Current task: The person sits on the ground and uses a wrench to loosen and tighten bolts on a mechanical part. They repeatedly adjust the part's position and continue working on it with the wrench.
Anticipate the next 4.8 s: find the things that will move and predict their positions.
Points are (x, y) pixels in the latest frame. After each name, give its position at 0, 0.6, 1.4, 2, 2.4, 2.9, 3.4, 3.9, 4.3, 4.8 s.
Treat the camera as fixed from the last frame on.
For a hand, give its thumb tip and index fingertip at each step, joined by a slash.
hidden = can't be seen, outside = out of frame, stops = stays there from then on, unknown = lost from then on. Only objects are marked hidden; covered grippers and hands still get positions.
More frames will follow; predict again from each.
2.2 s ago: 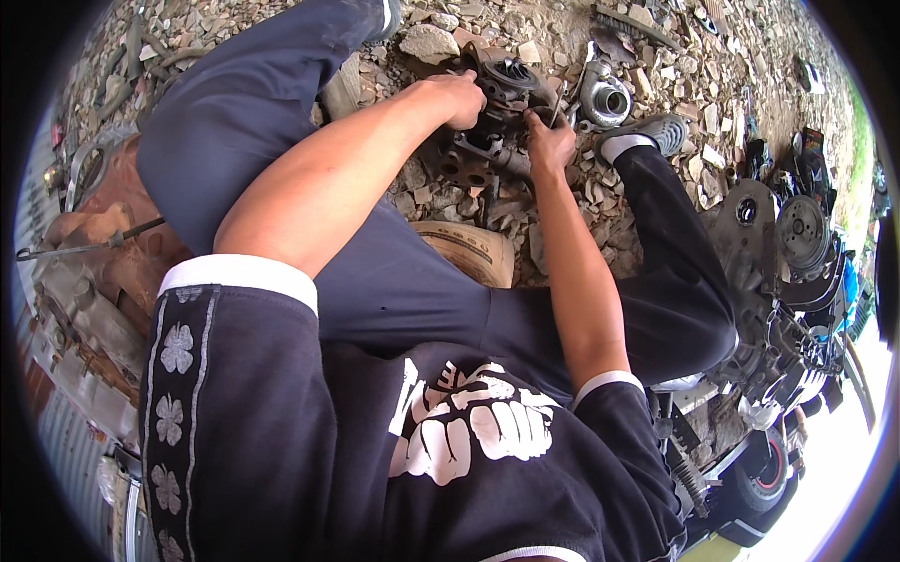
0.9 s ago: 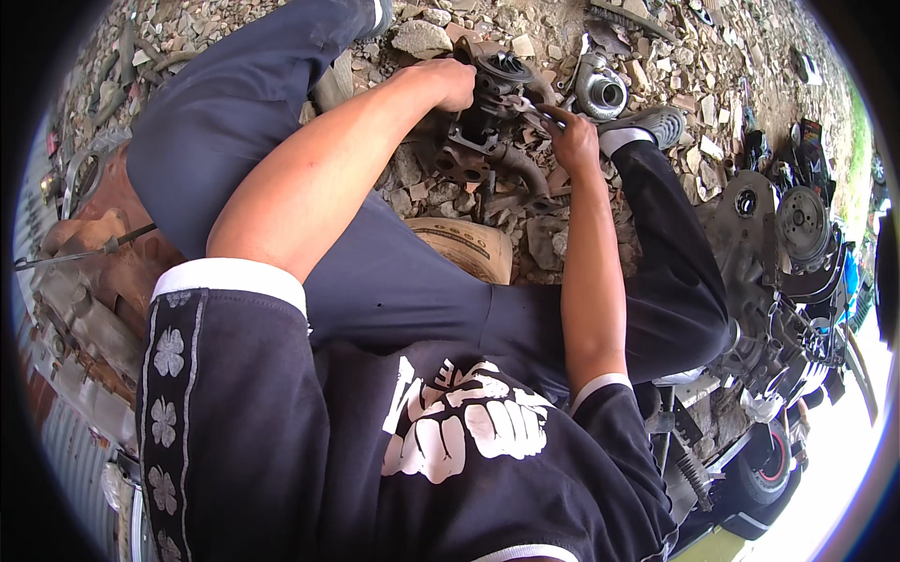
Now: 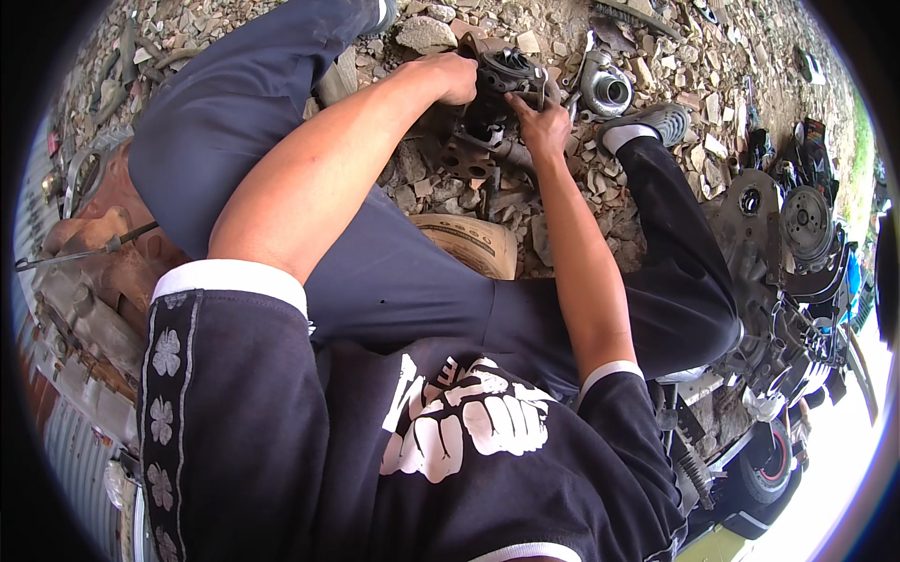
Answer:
small steel wrench: (541, 91) (537, 90) (530, 89) (530, 89) (537, 90) (527, 94) (529, 93) (536, 93) (528, 93) (526, 109)
left hand: (462, 86)/(463, 79) (460, 84)/(464, 71) (464, 86)/(468, 72) (461, 87)/(469, 51) stops
right hand: (509, 98)/(535, 101) (506, 97)/(531, 104) (510, 97)/(528, 99) (507, 98)/(532, 101) (509, 98)/(534, 98) (510, 99)/(532, 95) (511, 97)/(534, 98) (506, 98)/(535, 98) (513, 94)/(531, 98) (527, 123)/(526, 110)

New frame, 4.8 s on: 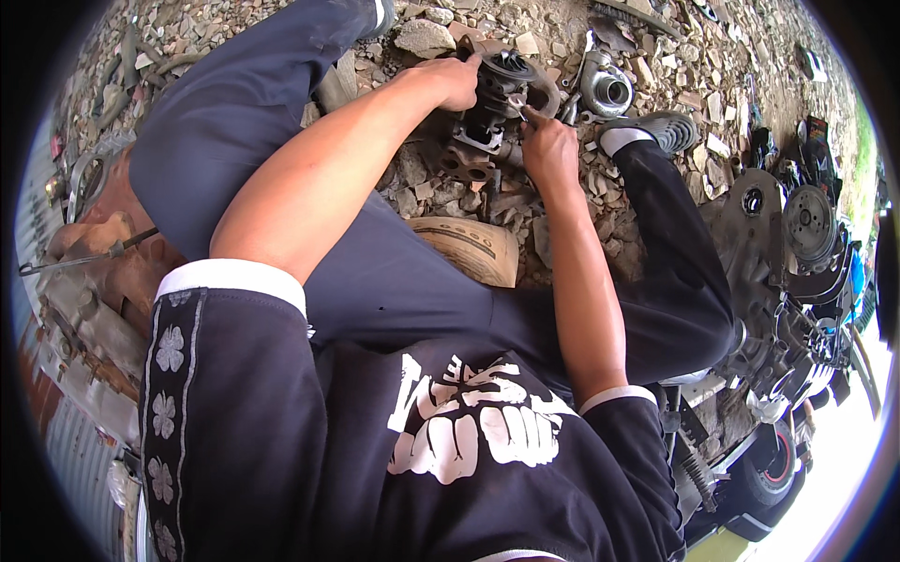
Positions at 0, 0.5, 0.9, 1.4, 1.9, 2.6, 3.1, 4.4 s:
small steel wrench: (526, 111) (521, 103) (516, 98) (541, 88) (534, 93) (530, 92) (542, 102) (514, 103)
left hand: (462, 92)/(473, 53) (456, 94)/(472, 51) (452, 91)/(469, 49) (456, 93)/(471, 51) (454, 89)/(471, 49) (454, 91)/(470, 51) (470, 89)/(470, 52) (466, 97)/(462, 72)
right hand: (527, 125)/(526, 112) (514, 106)/(511, 115) (529, 111)/(518, 102) (507, 92)/(537, 87) (501, 98)/(528, 103) (505, 100)/(530, 103) (543, 117)/(544, 108) (526, 109)/(524, 119)

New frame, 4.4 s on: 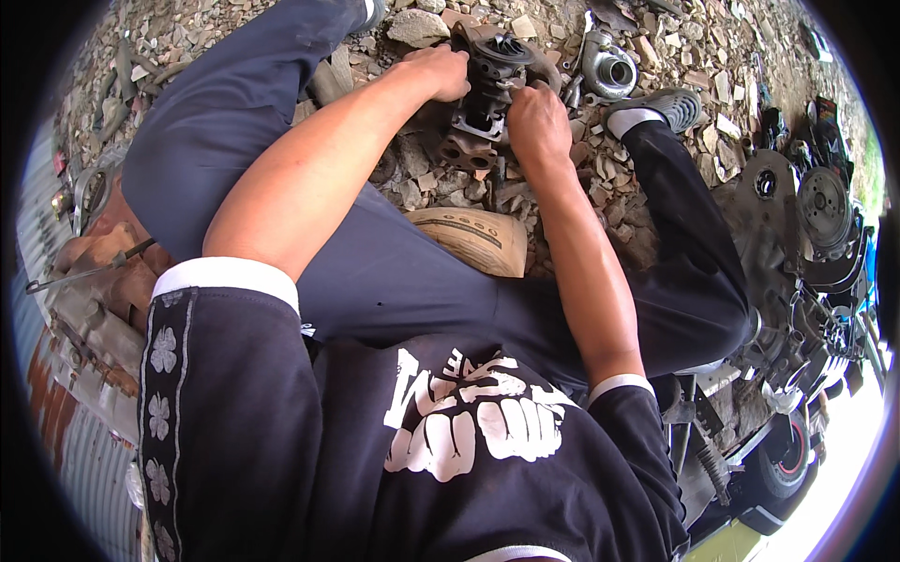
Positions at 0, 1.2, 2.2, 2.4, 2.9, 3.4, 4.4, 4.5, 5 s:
rusty turbocharger and manifold assembly: (484, 100) (479, 98) (494, 101) (494, 100) (492, 101) (493, 102) (504, 115) stops
small steel wrench: (513, 89) (519, 81) (547, 83) (535, 79) (527, 111) (522, 97) (513, 72) (518, 78) (523, 74)
left hand: (464, 85)/(459, 60) (456, 90)/(451, 53) (500, 80)/(520, 52) (498, 78)/(519, 51) (491, 67)/(512, 43) (488, 62)/(516, 37) (598, 32)/outside (608, 52)/outside (558, 54)/outside
right hand: (526, 94)/(525, 105) (496, 85)/(512, 90) (545, 85)/(550, 78) (539, 95)/(540, 85) (543, 120)/(541, 116) (511, 100)/(516, 100) (487, 78)/(515, 68) (493, 80)/(521, 71) (501, 74)/(523, 64)

